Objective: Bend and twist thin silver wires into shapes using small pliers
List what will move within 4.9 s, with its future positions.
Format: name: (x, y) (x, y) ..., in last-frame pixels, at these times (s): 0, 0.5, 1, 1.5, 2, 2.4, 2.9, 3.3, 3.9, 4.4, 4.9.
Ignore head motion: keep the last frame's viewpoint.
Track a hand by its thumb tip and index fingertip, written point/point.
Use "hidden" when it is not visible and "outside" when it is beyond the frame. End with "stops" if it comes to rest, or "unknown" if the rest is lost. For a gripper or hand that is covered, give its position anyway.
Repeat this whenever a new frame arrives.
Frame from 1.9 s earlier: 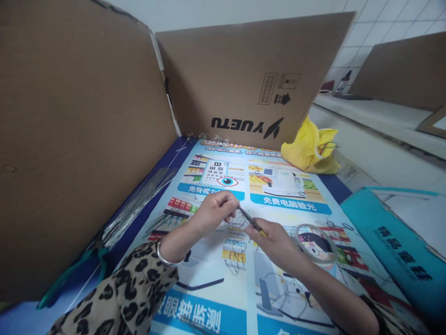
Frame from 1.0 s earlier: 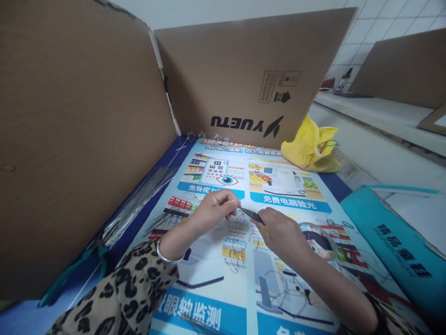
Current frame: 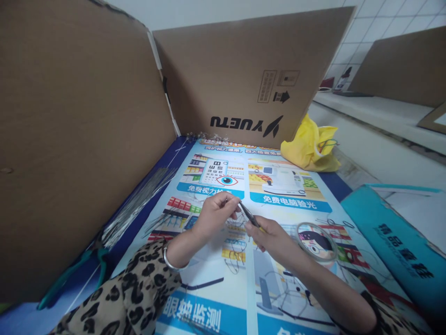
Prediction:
left hand: (240, 199)/(239, 207) (240, 200)/(241, 209) (239, 201)/(239, 206) (239, 201)/(239, 207) (239, 203)/(239, 209) (238, 203)/(241, 208) (234, 202)/(237, 207) (232, 202)/(235, 207) (233, 198)/(235, 205) (231, 194)/(232, 202) (235, 198)/(237, 203)

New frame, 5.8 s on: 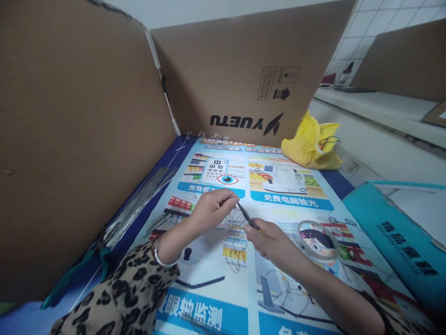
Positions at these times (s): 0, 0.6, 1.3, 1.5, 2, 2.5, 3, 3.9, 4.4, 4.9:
yellow-handled small pliers: (252, 223) (254, 224) (254, 223) (254, 222) (259, 217) (260, 214) (258, 216) stops
left hand: (236, 199)/(236, 208) (235, 202)/(236, 210) (237, 200)/(237, 209) (235, 193)/(237, 199) (228, 192)/(231, 199) (228, 198)/(231, 205) (229, 202)/(232, 209) (237, 205)/(241, 209) (238, 207)/(241, 211) (237, 203)/(240, 209)
right hand: (244, 225)/(252, 239) (245, 227)/(255, 239) (246, 228)/(253, 241) (247, 226)/(253, 239) (253, 221)/(258, 223) (260, 214)/(266, 215) (267, 213)/(264, 213) (263, 215)/(266, 220) (257, 222)/(261, 223) (256, 220)/(260, 221)

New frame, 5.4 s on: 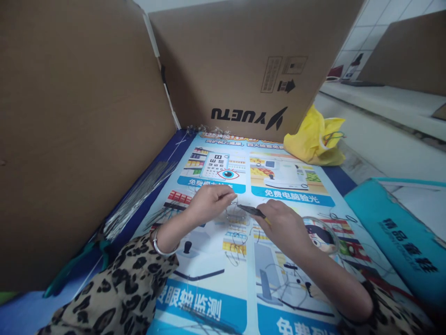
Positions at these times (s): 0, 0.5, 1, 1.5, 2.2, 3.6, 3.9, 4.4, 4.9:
yellow-handled small pliers: (259, 213) (256, 214) (253, 217) (252, 219) (253, 223) (259, 210) stops
left hand: (233, 195)/(231, 204) (235, 193)/(232, 204) (239, 198)/(235, 209) (240, 202)/(235, 213) (240, 204)/(237, 214) (235, 193)/(236, 199) (230, 193)/(234, 195) (230, 204)/(236, 200) (234, 207)/(237, 203)
right hand: (255, 215)/(260, 214) (253, 217)/(256, 213) (253, 219)/(255, 218) (255, 221)/(257, 223) (251, 224)/(255, 226) (254, 212)/(259, 212) (256, 210)/(262, 211) (259, 210)/(265, 211) (260, 211)/(266, 212)

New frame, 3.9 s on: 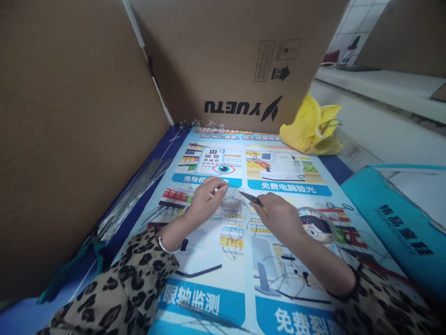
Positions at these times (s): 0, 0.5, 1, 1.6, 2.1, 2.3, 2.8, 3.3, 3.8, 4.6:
left hand: (225, 188)/(229, 190) (226, 199)/(232, 195) (230, 201)/(233, 198) (230, 202)/(231, 200) (227, 202)/(229, 204) (229, 203)/(230, 205) (228, 204)/(230, 206) (227, 205)/(230, 206) (228, 205)/(231, 207) (230, 205)/(230, 208)

